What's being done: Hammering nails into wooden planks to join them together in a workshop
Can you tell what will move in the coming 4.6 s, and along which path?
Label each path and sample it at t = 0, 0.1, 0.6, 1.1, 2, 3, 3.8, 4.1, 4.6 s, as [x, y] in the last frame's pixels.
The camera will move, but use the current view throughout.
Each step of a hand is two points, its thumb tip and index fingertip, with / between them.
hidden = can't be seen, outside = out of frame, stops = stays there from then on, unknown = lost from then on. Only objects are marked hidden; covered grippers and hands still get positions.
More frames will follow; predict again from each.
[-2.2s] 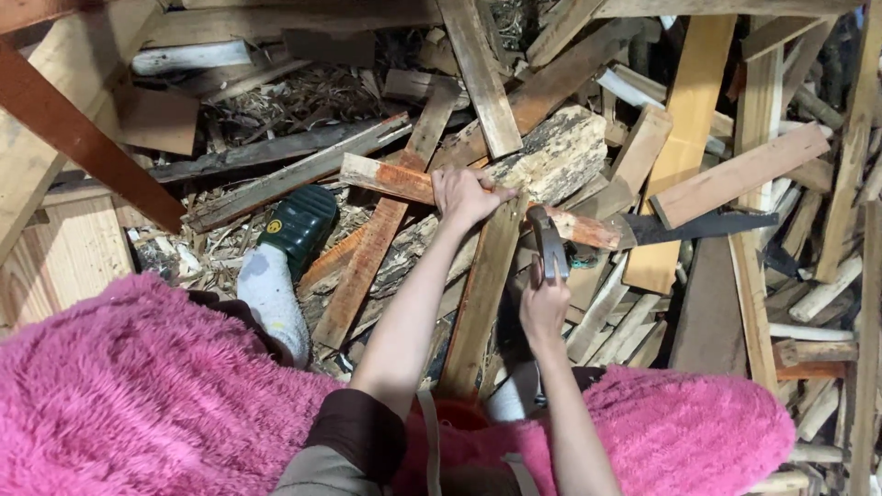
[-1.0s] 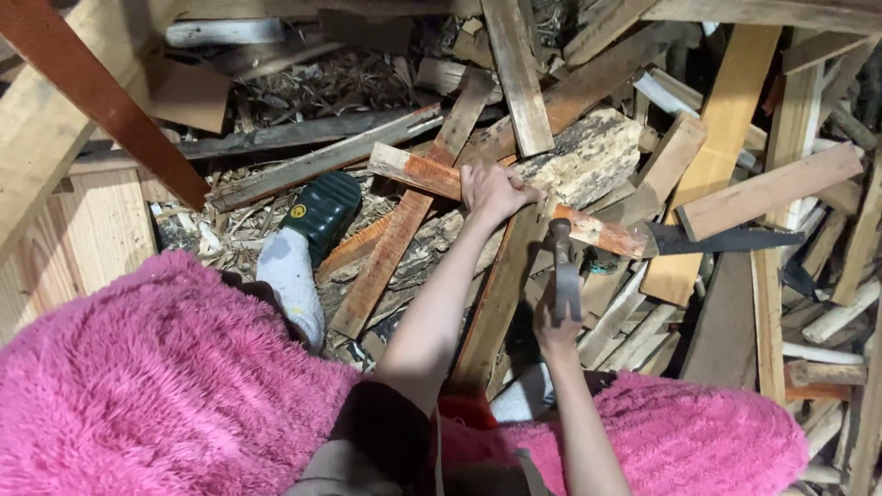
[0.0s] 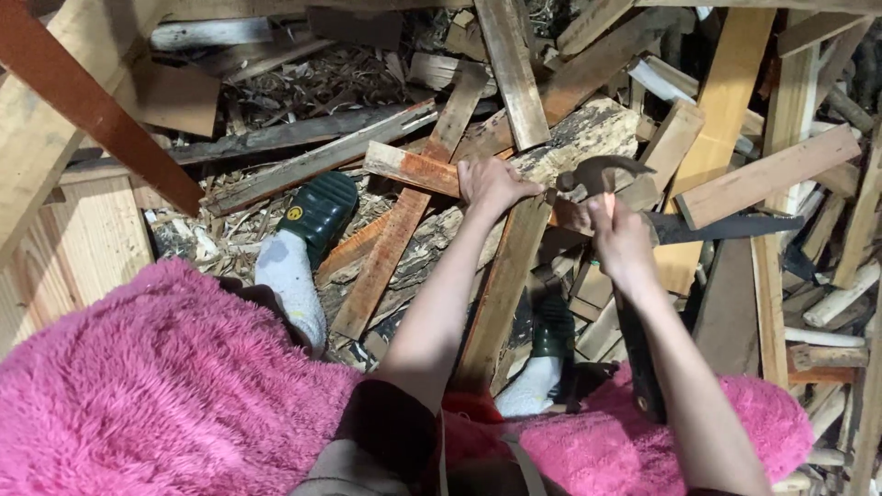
claw hammer with black handle: [620, 262] [619, 263] [616, 260] [622, 258] [603, 268] [621, 277] [609, 254] [596, 258] [564, 250]
left hand: [538, 191]/[519, 185] [540, 190]/[521, 183] [541, 190]/[523, 184] [542, 192]/[522, 183] [542, 180]/[519, 174] [539, 186]/[500, 177] [531, 188]/[485, 181] [525, 188]/[492, 181] [537, 190]/[542, 190]
right hand: [591, 202]/[589, 226] [578, 206]/[580, 228] [577, 207]/[581, 225] [589, 205]/[590, 223] [582, 210]/[572, 226] [596, 233]/[582, 240] [581, 200]/[575, 216] [582, 201]/[571, 215] [554, 210]/[572, 209]

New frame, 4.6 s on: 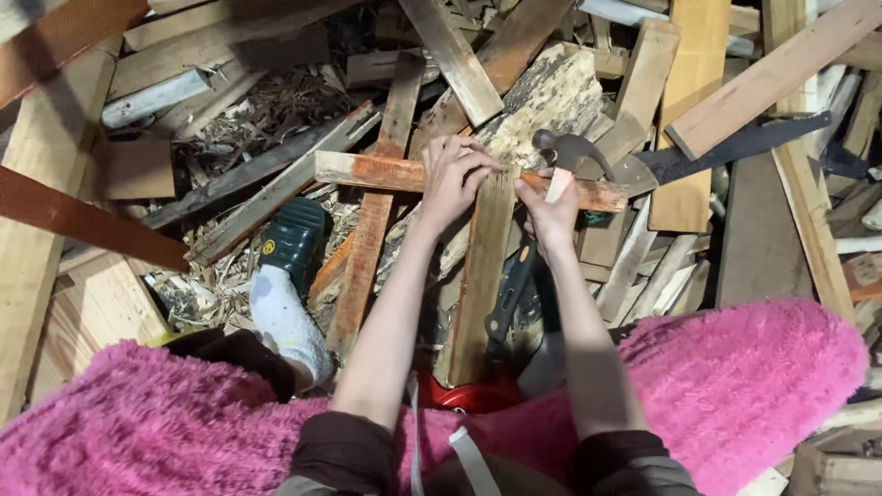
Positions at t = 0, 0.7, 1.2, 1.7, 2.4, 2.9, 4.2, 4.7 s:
claw hammer with black handle: [543, 220] [535, 223] [547, 228] [538, 256] [552, 248] [558, 224] [566, 222] [542, 221]
left hand: [494, 168]/[499, 166] [511, 185]/[502, 179] [509, 188]/[501, 192] [505, 189]/[499, 190] [504, 190]/[498, 189] [508, 185]/[503, 183] [483, 177]/[446, 170] [484, 174]/[451, 171]
right hand: [522, 182]/[542, 176] [516, 177]/[539, 171] [539, 175]/[545, 179] [523, 239]/[520, 258] [534, 222]/[536, 235] [564, 196]/[552, 207] [552, 208]/[547, 221] [534, 225]/[529, 214]

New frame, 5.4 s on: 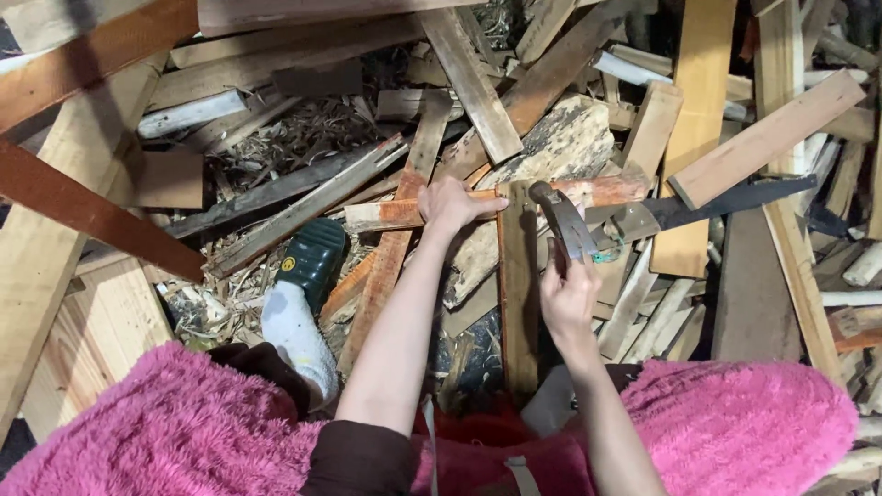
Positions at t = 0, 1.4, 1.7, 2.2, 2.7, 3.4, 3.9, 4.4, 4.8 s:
claw hammer with black handle: [562, 251] [548, 254] [568, 274] [555, 256] [591, 234] [590, 213] [601, 191] [597, 212] [615, 220]
right hand: [553, 257]/[551, 250] [540, 252]/[539, 250] [547, 267]/[561, 259] [548, 263]/[554, 267] [564, 209]/[564, 208] [550, 175]/[551, 157] [555, 165]/[551, 158] [563, 194]/[558, 204] [573, 167]/[589, 144]

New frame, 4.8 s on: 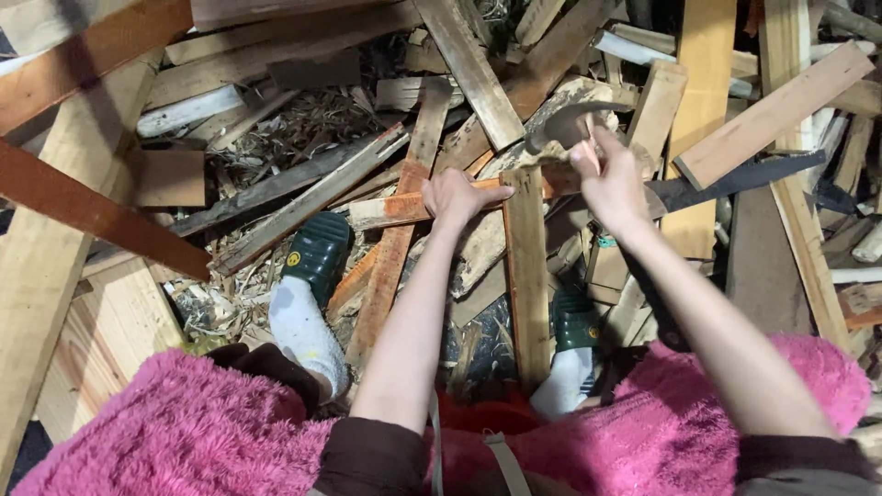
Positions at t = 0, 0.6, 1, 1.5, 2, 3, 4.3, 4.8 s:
claw hammer with black handle: [616, 207] [581, 228] [578, 223] [577, 228] [574, 227] [583, 232] [577, 261] [572, 265]
right hand: [572, 154]/[588, 130] [574, 209]/[585, 168] [522, 199]/[524, 189] [518, 197]/[522, 183] [519, 192]/[530, 190] [573, 205]/[591, 203] [561, 248]/[563, 258] [551, 250]/[556, 251]

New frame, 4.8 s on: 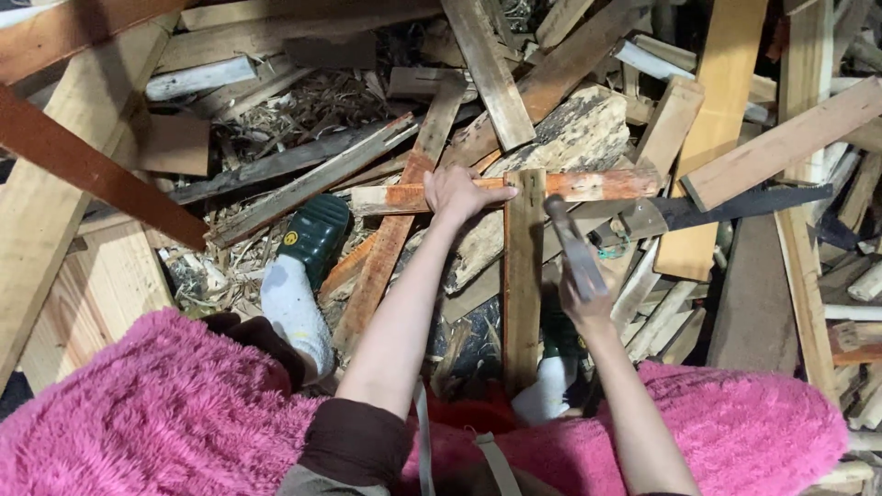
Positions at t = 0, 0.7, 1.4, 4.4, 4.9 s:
claw hammer with black handle: [579, 269] [587, 272] [572, 266] [555, 253] [555, 249]
left hand: [508, 195]/[482, 191] [511, 193]/[482, 188] [507, 186]/[484, 191] [520, 172]/[482, 185] [518, 174]/[483, 191]
right hand: [559, 251]/[565, 253] [565, 262]/[566, 255] [564, 276]/[575, 276] [566, 243]/[555, 235] [537, 232]/[549, 248]

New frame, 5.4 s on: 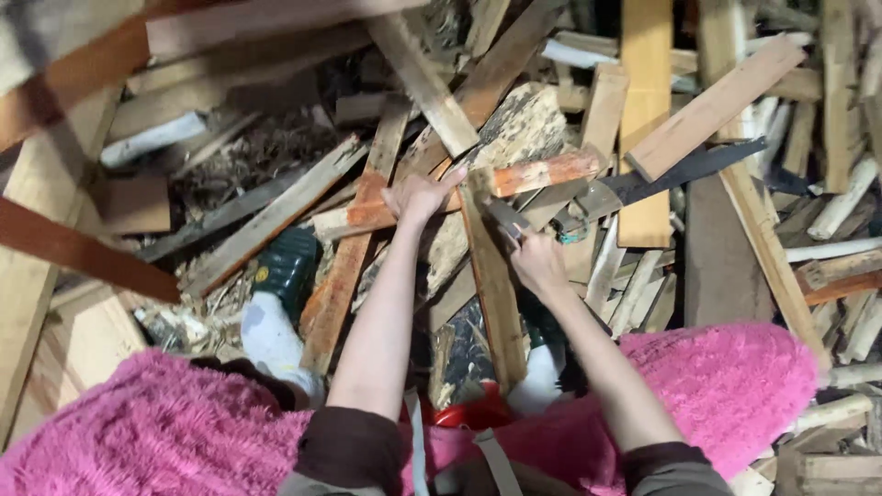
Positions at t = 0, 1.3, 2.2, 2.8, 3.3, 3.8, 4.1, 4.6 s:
claw hammer with black handle: [520, 238] [686, 325] stops
orange-stained plank with pale end: [458, 194] [510, 123] [495, 113] [480, 90] [471, 76] [464, 81] [489, 92] [489, 92]
short brown wooden plank: [493, 281] [529, 198] [519, 208] [485, 182] [515, 160] [485, 165] [514, 184] [514, 184]
long half-orange, half-grey plank: [354, 237] [354, 237] [354, 237] [362, 223] [366, 231] [341, 246] [479, 209] [558, 211]
left hand: [471, 167]/[444, 189] [413, 109]/[427, 134] [418, 182]/[420, 204] [364, 216]/[354, 225] [361, 239]/[347, 231] [322, 255]/[318, 232] [397, 228]/[406, 209] [475, 215]/[486, 190]
right hand: [509, 234]/[523, 245] [509, 271]/[547, 254] [522, 209]/[526, 196] [484, 245]/[483, 237] [525, 212]/[519, 198] [494, 240]/[497, 231] [515, 254]/[524, 199] [633, 204]/[626, 200]

